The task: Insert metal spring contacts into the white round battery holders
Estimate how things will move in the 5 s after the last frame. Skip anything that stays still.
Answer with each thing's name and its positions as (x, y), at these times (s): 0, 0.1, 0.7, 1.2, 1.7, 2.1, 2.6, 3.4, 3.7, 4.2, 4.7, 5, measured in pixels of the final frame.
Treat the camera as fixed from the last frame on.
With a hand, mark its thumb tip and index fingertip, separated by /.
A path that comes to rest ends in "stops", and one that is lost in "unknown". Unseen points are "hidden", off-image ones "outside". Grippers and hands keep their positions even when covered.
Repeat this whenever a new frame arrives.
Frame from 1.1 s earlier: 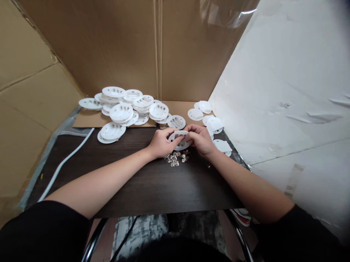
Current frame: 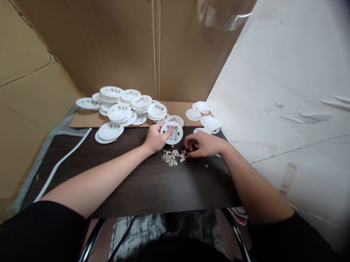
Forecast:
small metal spring contact: (187, 153) (186, 152) (185, 145) (186, 144) (186, 143) (187, 141) (183, 138) (183, 131) hidden hidden hidden hidden
small metal spring contact: hidden hidden hidden hidden hidden hidden hidden hidden hidden (174, 153) (173, 145) (177, 136)
right hand: (190, 156)/(190, 152) (189, 155)/(190, 152) (187, 146)/(188, 148) (189, 146)/(186, 146) (185, 147)/(186, 148) (182, 146)/(184, 144) (182, 140)/(182, 138) (184, 133)/(184, 132) (184, 148)/(184, 147) (177, 153)/(173, 153) (176, 144)/(173, 146) (179, 136)/(178, 137)

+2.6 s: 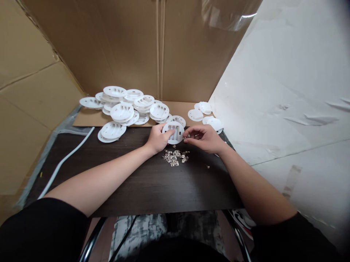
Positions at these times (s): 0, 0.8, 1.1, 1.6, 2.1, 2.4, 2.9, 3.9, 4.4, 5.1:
small metal spring contact: (185, 138) (185, 131) hidden hidden hidden hidden hidden hidden hidden hidden
small metal spring contact: hidden hidden hidden (176, 153) (175, 145) (180, 136) (182, 131) (180, 134) (180, 133) (178, 130)
left hand: (176, 131)/(176, 130) (176, 131)/(176, 130) (172, 127)/(172, 126) (172, 127)/(172, 125) (173, 128)/(172, 127) (173, 128)/(172, 128) (176, 131)/(171, 118) (181, 130)/(180, 133) (180, 129)/(178, 133) (177, 126)/(175, 131)
right hand: (184, 140)/(184, 138) (186, 133)/(186, 132) (186, 148)/(186, 147) (179, 153)/(175, 153) (178, 144)/(175, 146) (182, 136)/(180, 137) (183, 130)/(186, 128) (181, 137)/(185, 135) (183, 134)/(186, 134) (184, 133)/(184, 134)

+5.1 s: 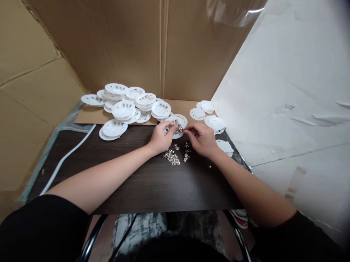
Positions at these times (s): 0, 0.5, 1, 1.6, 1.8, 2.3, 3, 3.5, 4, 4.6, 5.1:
white round battery holder: (174, 129) (174, 128) (176, 131) (180, 135) (181, 136) (181, 137) (180, 138) stops
left hand: (179, 125)/(177, 130) (178, 123)/(176, 129) (182, 127)/(179, 131) (182, 138)/(184, 121) (183, 138)/(184, 126) (184, 137)/(185, 130) (184, 132)/(184, 131) (184, 131)/(181, 129) (182, 132)/(182, 131) (179, 134)/(173, 138) (180, 134)/(173, 138)
right hand: (186, 132)/(186, 133) (182, 146)/(183, 146) (183, 132)/(184, 134) (187, 131)/(188, 133) (187, 131)/(188, 133) (187, 133)/(188, 133) (185, 133)/(186, 133) (184, 131)/(188, 134) (185, 131)/(186, 133) (183, 133)/(182, 132) (183, 132)/(180, 133)

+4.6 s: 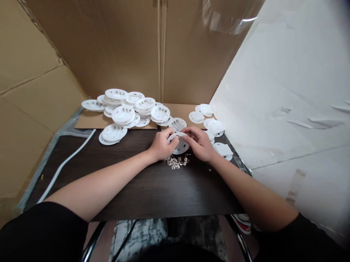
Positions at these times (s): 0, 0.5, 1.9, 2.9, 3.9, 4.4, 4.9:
white round battery holder: (179, 143) (179, 144) (180, 146) (179, 145) (177, 133) (177, 142) (171, 130)
left hand: (179, 138)/(172, 142) (179, 138)/(172, 142) (180, 139)/(175, 143) (180, 138)/(175, 143) (174, 129)/(172, 133) (178, 131)/(178, 137) (169, 123)/(169, 125)
right hand: (182, 136)/(181, 135) (182, 136)/(180, 137) (182, 137)/(180, 141) (182, 137)/(179, 140) (183, 134)/(183, 132) (182, 134)/(185, 135) (180, 150)/(179, 151)

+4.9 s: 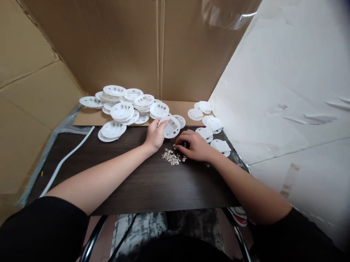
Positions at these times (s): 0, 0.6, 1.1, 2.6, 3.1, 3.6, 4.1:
left hand: (168, 120)/(168, 122) (168, 121)/(166, 121) (168, 122)/(166, 122) (169, 123)/(167, 122) (170, 123)/(167, 123) (169, 122)/(166, 121) (168, 127)/(166, 122)

